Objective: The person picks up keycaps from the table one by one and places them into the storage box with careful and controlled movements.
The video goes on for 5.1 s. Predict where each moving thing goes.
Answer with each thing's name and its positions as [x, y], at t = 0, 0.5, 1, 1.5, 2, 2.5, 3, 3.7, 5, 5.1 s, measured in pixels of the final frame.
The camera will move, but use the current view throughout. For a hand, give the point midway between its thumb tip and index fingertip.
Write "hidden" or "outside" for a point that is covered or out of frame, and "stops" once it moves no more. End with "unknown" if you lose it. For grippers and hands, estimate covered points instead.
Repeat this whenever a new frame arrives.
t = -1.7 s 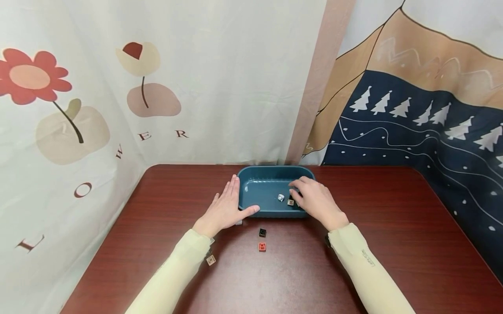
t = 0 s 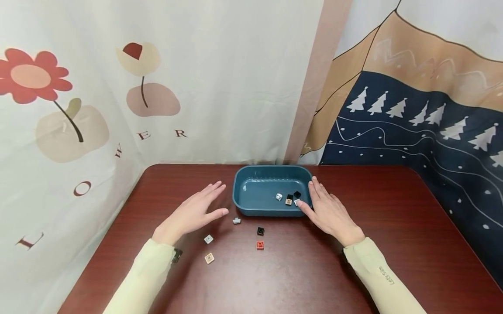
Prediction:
white keycap: [208, 239] [208, 239] [208, 239] [208, 241] [218, 232] [236, 216] [248, 204] [256, 191] [263, 195] [264, 196]
left hand: [219, 198] [211, 220] [209, 242] [204, 245] [214, 236] [232, 219] [245, 205] [253, 194] [264, 191] [263, 189]

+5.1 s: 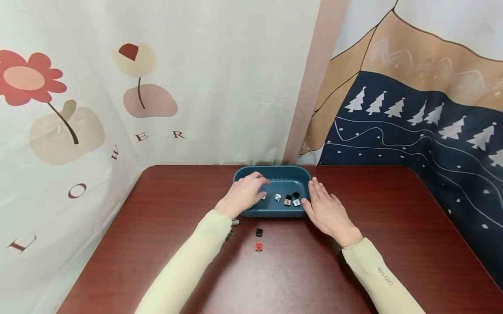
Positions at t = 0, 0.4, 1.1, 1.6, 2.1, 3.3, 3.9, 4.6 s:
gray keycap: [235, 222] [235, 222] [235, 222] [235, 222] [235, 222] hidden hidden [245, 205]
left hand: [261, 190] [244, 189] [225, 202] [218, 217] [231, 227] [226, 234] [228, 224] [242, 207]

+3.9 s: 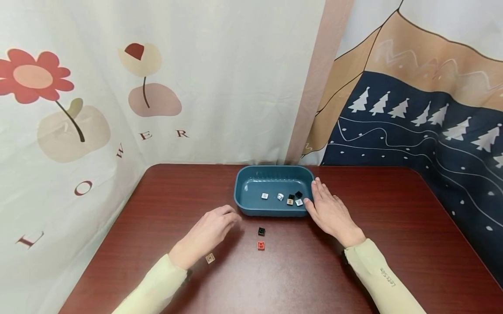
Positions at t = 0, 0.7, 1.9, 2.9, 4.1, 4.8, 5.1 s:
gray keycap: hidden [248, 204] [261, 201] stops
left hand: [230, 223] [245, 206] [257, 202] [257, 194] [253, 229] [259, 240] [258, 238]

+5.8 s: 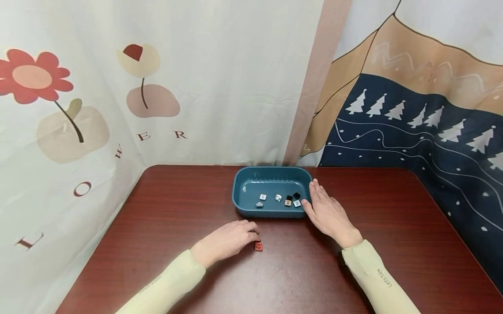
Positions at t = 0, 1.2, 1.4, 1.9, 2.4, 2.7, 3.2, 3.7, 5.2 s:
left hand: [246, 240] [244, 233] [245, 229] [247, 214] [253, 199] [254, 195] [253, 196] [252, 195] [260, 195]

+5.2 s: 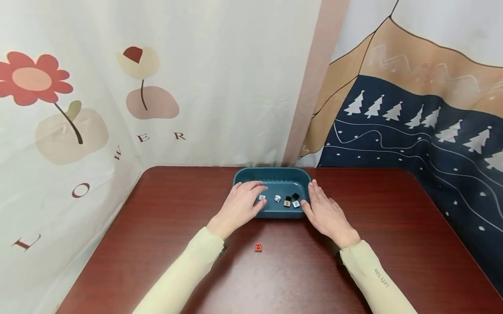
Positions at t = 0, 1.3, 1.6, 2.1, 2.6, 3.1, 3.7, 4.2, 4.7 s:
left hand: [259, 196] [267, 239] [268, 248] [261, 255] [253, 251] [250, 248] [254, 243] [259, 231] [263, 213]

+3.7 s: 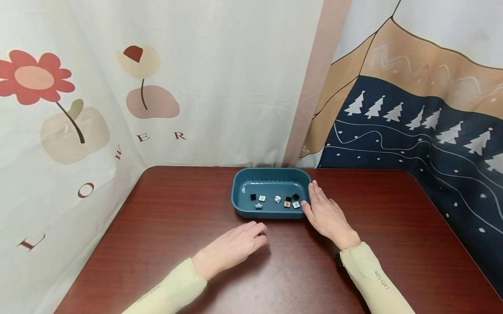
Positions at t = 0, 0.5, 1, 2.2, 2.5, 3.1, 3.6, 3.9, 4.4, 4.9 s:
left hand: [253, 243] [259, 231] [263, 214] [265, 195] [265, 193] [266, 193] [267, 188] [263, 188] [253, 186] [241, 201]

